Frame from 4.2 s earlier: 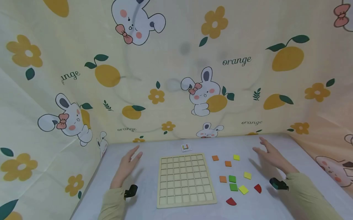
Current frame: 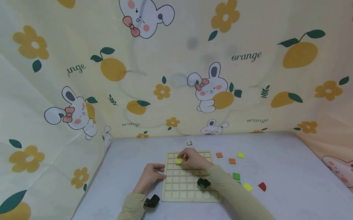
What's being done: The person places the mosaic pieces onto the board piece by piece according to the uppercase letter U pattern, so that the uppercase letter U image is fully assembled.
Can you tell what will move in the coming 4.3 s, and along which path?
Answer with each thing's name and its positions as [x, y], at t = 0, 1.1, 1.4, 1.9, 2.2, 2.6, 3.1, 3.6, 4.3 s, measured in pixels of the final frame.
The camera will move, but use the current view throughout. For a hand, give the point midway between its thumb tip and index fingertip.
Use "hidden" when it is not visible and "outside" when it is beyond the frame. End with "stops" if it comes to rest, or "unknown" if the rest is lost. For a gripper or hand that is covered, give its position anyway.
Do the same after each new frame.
right hand: [183, 161] [180, 159] [180, 159] [183, 159] [191, 160] [213, 165] [239, 172] [250, 184] [250, 185]

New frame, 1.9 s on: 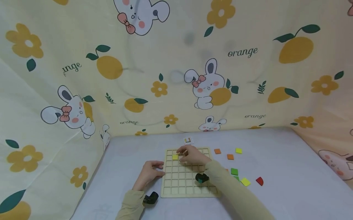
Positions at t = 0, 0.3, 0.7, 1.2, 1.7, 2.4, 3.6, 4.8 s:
wooden grid board: [190, 172] [190, 172] [190, 172] [190, 172] [190, 172] [190, 172] [192, 172] [197, 172]
yellow square tile: [245, 182] [245, 182] [245, 182] [245, 182] [245, 182] [245, 181] [212, 163] [183, 163]
left hand: [168, 169] [167, 169] [168, 168] [168, 169] [167, 169] [168, 168] [170, 170] [176, 170]
right hand: [181, 156] [189, 157] [211, 162] [237, 168] [247, 179] [247, 180] [218, 163] [187, 163]

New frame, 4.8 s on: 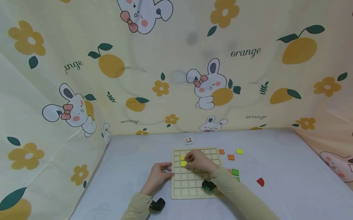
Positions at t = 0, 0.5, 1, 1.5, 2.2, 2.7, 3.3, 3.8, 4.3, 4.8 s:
yellow square tile: [239, 151] [239, 151] [239, 151] [239, 151] [239, 151] [239, 151] [239, 150] [239, 150] [239, 150] [234, 145]
right hand: [188, 163] [188, 163] [188, 162] [188, 162] [217, 150] [239, 149] [242, 151] [242, 152] [243, 152] [237, 146]

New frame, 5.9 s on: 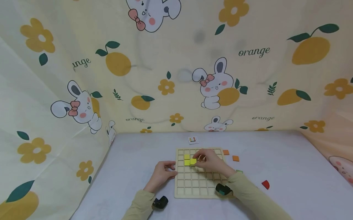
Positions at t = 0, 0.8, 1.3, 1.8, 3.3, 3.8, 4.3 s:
yellow square tile: [193, 161] [187, 168] stops
right hand: [197, 162] [191, 168] [191, 168] [194, 167] [266, 182] [265, 182] [262, 177]

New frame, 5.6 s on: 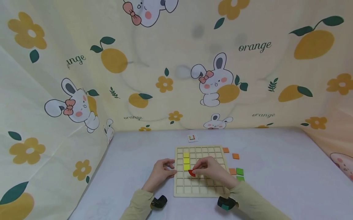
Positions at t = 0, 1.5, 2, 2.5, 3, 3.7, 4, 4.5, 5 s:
right hand: [196, 170] [192, 172] [192, 175] [191, 174] [194, 170] [236, 164] [245, 173] [247, 179] [245, 179]

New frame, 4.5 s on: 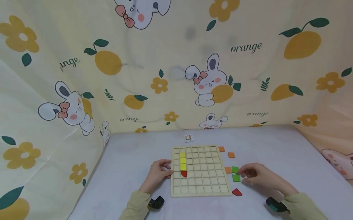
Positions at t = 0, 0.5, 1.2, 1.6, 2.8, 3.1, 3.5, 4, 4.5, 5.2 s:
green square tile: [236, 178] [236, 178] [238, 177] [234, 172] [197, 170] [194, 172] stops
right hand: [242, 177] [240, 177] [241, 176] [239, 172] [201, 170] [198, 172] [197, 173] [195, 172] [195, 172] [204, 169]

